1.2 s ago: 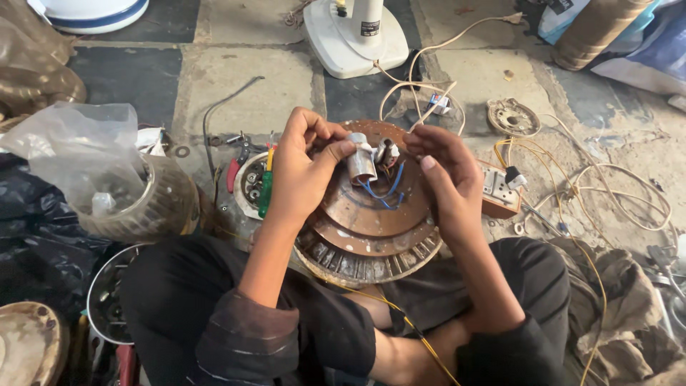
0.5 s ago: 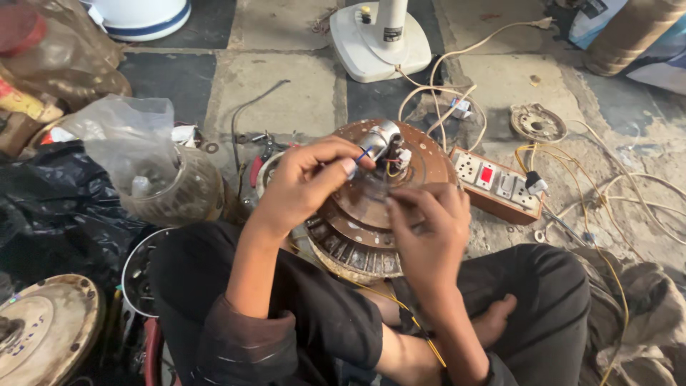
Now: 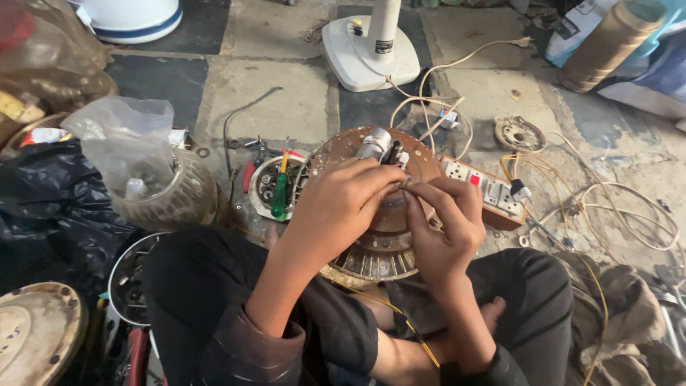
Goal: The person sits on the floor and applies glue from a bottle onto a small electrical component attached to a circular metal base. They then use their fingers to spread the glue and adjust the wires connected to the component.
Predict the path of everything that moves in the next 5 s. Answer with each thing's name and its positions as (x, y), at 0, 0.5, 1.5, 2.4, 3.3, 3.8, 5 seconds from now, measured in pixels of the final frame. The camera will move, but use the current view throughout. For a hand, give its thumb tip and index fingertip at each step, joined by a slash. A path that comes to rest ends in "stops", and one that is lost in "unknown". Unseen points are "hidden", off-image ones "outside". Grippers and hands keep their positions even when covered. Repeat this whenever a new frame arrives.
left hand: (389, 188)/(396, 173) (392, 189)/(395, 177) (385, 182)/(387, 170) (389, 188)/(394, 171) (395, 188)/(395, 172) (393, 180)/(394, 157) (394, 197)/(392, 188)
right hand: (411, 196)/(415, 184) (412, 186)/(415, 174) (404, 183)/(405, 167) (414, 194)/(414, 180) (418, 189)/(423, 178) (425, 183)/(419, 183) (416, 192)/(422, 187)

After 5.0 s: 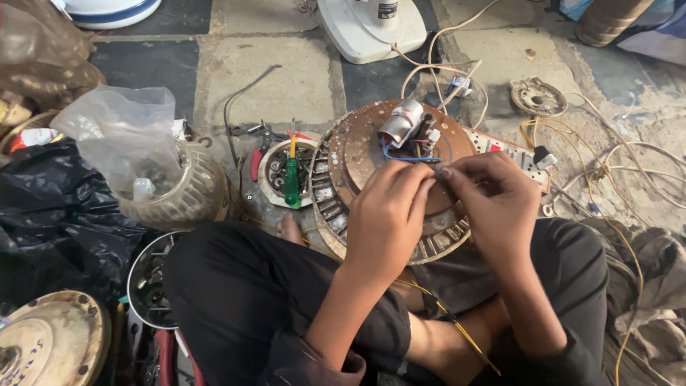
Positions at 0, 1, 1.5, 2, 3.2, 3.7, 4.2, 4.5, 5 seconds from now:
silver capacitor with blue wires: (401, 122) (410, 116) (406, 116) (422, 116) (409, 117) (409, 117) (407, 121) (405, 123) (406, 116)
left hand: (429, 182)/(427, 172) (409, 176)/(407, 163) (409, 172)/(413, 148) (405, 169)/(406, 149) (408, 182)/(415, 160) (409, 183)/(417, 159) (415, 177)/(413, 159) (415, 183)/(413, 162) (416, 177)/(415, 161)
right hand: (446, 173)/(452, 168) (427, 180)/(432, 169) (436, 185)/(443, 176) (415, 174)/(420, 159) (429, 171)/(432, 159) (434, 164)/(431, 176) (441, 178)/(442, 159) (433, 178)/(432, 161) (448, 177)/(448, 165)

